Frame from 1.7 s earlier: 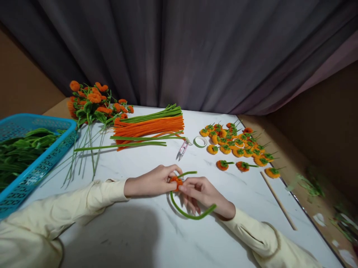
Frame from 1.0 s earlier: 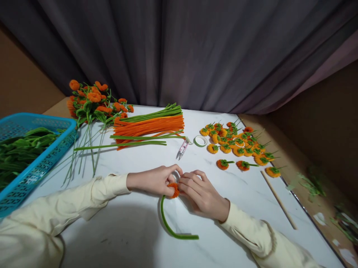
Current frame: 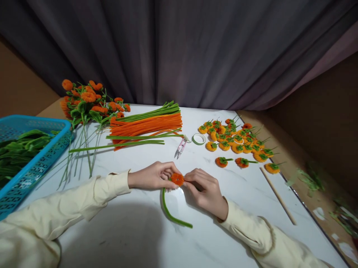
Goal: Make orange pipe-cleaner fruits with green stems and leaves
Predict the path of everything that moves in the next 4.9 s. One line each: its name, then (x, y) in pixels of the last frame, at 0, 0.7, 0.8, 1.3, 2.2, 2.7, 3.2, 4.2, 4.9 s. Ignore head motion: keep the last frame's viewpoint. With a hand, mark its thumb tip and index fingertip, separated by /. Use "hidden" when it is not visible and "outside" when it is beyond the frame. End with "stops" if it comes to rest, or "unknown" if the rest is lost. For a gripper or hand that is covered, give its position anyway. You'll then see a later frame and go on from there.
orange pipe-cleaner fruit with long green stem: (177, 180) (176, 183) (179, 180) (182, 189) (181, 190) (176, 183) (181, 173) (177, 189) (182, 175)
left hand: (177, 189)/(179, 178) (178, 191)/(177, 182) (179, 186)/(182, 177) (178, 197)/(183, 186) (183, 196)/(182, 184) (182, 192)/(182, 186) (179, 170)/(176, 164) (184, 183)/(182, 193) (183, 180)/(186, 172)
right hand: (185, 181)/(183, 184) (185, 184)/(182, 187) (191, 184)/(185, 184) (193, 188)/(188, 184) (189, 188)/(186, 185) (193, 188)/(185, 187) (199, 180)/(189, 182) (187, 184)/(183, 187) (189, 179)/(185, 185)

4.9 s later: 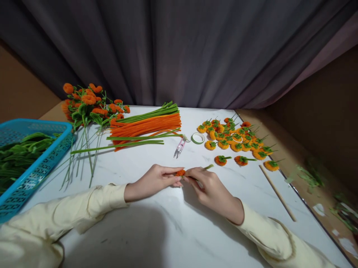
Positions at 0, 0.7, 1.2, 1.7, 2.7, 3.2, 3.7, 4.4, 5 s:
orange pipe-cleaner fruit with long green stem: (181, 173) (177, 183) (178, 183) (178, 180) (178, 181) (178, 180) (180, 179) (177, 176) (178, 176)
left hand: (182, 179)/(185, 170) (184, 178)/(184, 178) (183, 179)/(182, 178) (185, 178)/(182, 177) (183, 175)/(182, 178) (183, 172)/(178, 178) (185, 172)/(179, 179) stops
right hand: (188, 177)/(184, 184) (190, 184)/(185, 192) (189, 182)/(186, 190) (184, 186)/(181, 190) (186, 188)/(181, 190) (184, 190)/(182, 191) (187, 188)/(183, 190) (187, 184)/(180, 186) (189, 187)/(180, 187)

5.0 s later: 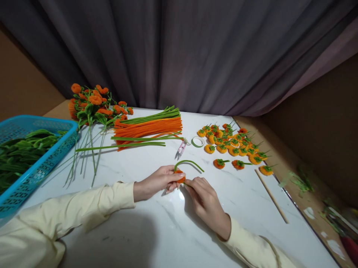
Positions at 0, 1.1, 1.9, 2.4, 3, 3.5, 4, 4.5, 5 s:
orange pipe-cleaner fruit with long green stem: (180, 176) (177, 183) (182, 188) (183, 190) (185, 188) (185, 187) (184, 182) (185, 181) (186, 176)
left hand: (188, 175)/(182, 179) (184, 176)/(179, 181) (186, 178)/(184, 178) (187, 180)/(183, 175) (185, 176)/(182, 174) (181, 188)/(186, 184) (179, 181)/(179, 184) (180, 182)/(180, 186) (185, 181)/(187, 182)
right hand: (191, 187)/(182, 187) (187, 182)/(185, 193) (184, 185)/(183, 181) (182, 188)/(181, 186) (183, 185)/(184, 185) (184, 184)/(185, 182) (181, 187)/(181, 178) (184, 184)/(180, 180) (187, 177)/(184, 182)

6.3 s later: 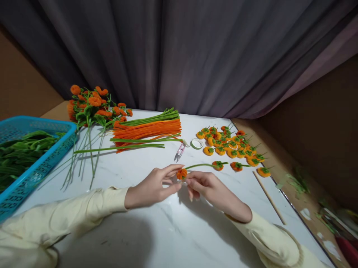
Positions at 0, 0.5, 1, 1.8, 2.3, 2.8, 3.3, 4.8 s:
orange pipe-cleaner fruit with long green stem: (182, 174) (177, 179) (177, 182) (179, 175) (180, 179) (179, 179) (182, 179) (181, 175)
left hand: (182, 183)/(187, 168) (184, 176)/(188, 183) (183, 179)/(187, 186) (180, 178)/(187, 170) (186, 175)/(186, 177) (184, 178)/(182, 174) (183, 183)/(188, 174) (184, 177)/(188, 171)
right hand: (186, 180)/(188, 193) (187, 185)/(183, 189) (186, 185)/(184, 188) (184, 180)/(184, 188) (183, 179)/(184, 191) (186, 181)/(188, 192) (185, 180)/(187, 190) (194, 176)/(186, 179)

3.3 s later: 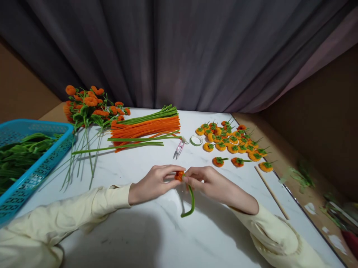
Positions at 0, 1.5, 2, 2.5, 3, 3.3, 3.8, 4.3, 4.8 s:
left hand: (181, 181)/(187, 172) (182, 175)/(187, 169) (185, 183)/(184, 187) (180, 179)/(184, 169) (171, 179)/(185, 168) (178, 176)/(187, 168) (179, 179)/(182, 175) (180, 179)/(181, 173) (181, 176)/(183, 178)
right hand: (183, 178)/(186, 188) (192, 173)/(184, 177) (191, 174)/(187, 182) (186, 170)/(191, 175) (176, 173)/(180, 181) (180, 173)/(183, 181) (181, 176)/(183, 181) (184, 176)/(184, 181) (191, 180)/(183, 183)

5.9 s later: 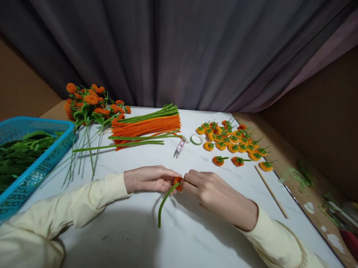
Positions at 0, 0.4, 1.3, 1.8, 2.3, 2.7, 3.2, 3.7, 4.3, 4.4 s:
orange pipe-cleaner fruit with long green stem: (178, 184) (177, 184) (181, 191) (187, 184) (184, 185) (185, 187) (188, 185) (187, 182) (189, 184) (189, 185)
left hand: (184, 177)/(181, 184) (182, 180)/(182, 185) (187, 185)/(182, 200) (182, 187)/(186, 179) (183, 182)/(185, 182) (184, 186)/(185, 185) (184, 183)/(188, 181) (183, 185)/(184, 182) (186, 188)/(187, 183) (187, 190)/(188, 186)
right hand: (187, 186)/(186, 192) (188, 180)/(183, 180) (191, 193)/(187, 196) (196, 186)/(194, 191) (190, 184)/(191, 184) (185, 192)/(183, 183) (188, 187)/(187, 185) (185, 190)/(182, 179) (189, 188)/(190, 185) (189, 191)/(190, 186)

